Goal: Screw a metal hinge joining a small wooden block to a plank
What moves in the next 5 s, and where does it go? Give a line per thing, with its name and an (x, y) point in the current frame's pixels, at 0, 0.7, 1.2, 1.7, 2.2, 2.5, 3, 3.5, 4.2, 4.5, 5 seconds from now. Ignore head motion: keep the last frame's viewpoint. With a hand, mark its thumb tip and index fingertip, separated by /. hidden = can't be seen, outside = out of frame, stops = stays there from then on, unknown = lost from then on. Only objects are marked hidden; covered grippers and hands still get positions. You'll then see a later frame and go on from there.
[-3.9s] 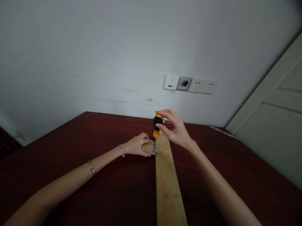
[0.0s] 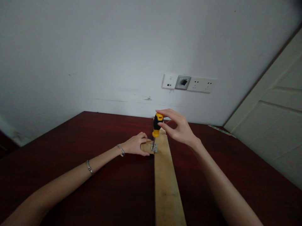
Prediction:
left hand: (148, 156)/(152, 142) (148, 156)/(152, 142) (148, 156)/(152, 142) (148, 156)/(152, 142) (148, 156)/(152, 142) (148, 155)/(152, 142) (149, 155)/(153, 143) (149, 156)/(152, 145) (149, 154)/(151, 150) stops
right hand: (161, 124)/(155, 113) (160, 126)/(152, 114) (156, 127)/(153, 114) (156, 128)/(152, 115) (156, 128)/(154, 115) (156, 128)/(154, 115) (156, 126)/(155, 114) (156, 126)/(153, 114) (157, 125)/(154, 114) (158, 124)/(154, 113) (157, 127)/(153, 113)

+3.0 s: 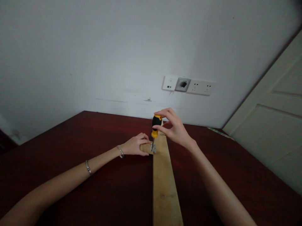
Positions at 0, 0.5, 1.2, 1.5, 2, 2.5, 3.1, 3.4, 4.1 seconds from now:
yellow and black screwdriver: (155, 131) (154, 131) (156, 132) (156, 131) (156, 131) (155, 132) (154, 132) (155, 132) (171, 128)
left hand: (148, 156)/(152, 144) (148, 157)/(151, 146) (148, 155)/(150, 151) (148, 155)/(150, 152) (148, 155)/(150, 152) (148, 155)/(150, 152) (148, 155)/(151, 153) (148, 155)/(151, 153) (147, 156)/(152, 143)
right hand: (156, 127)/(154, 115) (155, 127)/(153, 115) (156, 126)/(154, 115) (158, 126)/(153, 114) (156, 128)/(152, 114) (154, 129)/(152, 114) (153, 131)/(152, 115) (154, 129)/(153, 114) (172, 112)/(170, 111)

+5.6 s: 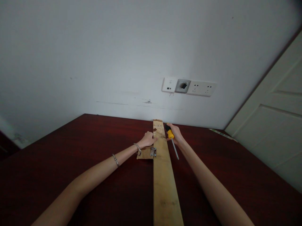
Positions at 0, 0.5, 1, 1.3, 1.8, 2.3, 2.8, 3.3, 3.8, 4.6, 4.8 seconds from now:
yellow and black screwdriver: (171, 136) (173, 134) (174, 132) (173, 131) (174, 117) (158, 122) (155, 124) stops
long wooden plank: (164, 175) (163, 173) (162, 171) (162, 171) (158, 169) stops
right hand: (167, 123)/(167, 126) (169, 120)/(169, 123) (170, 117)/(171, 120) (173, 113)/(172, 115) (179, 106)/(187, 89) (158, 115)/(164, 98) (155, 117)/(160, 100) (154, 118)/(158, 101) (155, 117)/(159, 101) (158, 115)/(160, 100) (154, 118)/(156, 104)

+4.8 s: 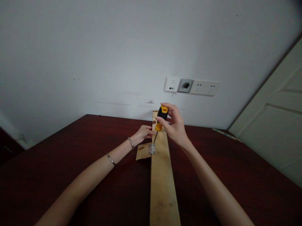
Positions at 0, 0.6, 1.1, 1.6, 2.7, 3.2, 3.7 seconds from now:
yellow and black screwdriver: (159, 126) (156, 128) (157, 129) (157, 131) (158, 130) (155, 130) (155, 131)
right hand: (158, 119)/(161, 104) (159, 119)/(157, 108) (158, 120)/(156, 111) (158, 122)/(155, 112) (156, 123)/(158, 111) (156, 127)/(152, 111) (158, 126)/(155, 114)

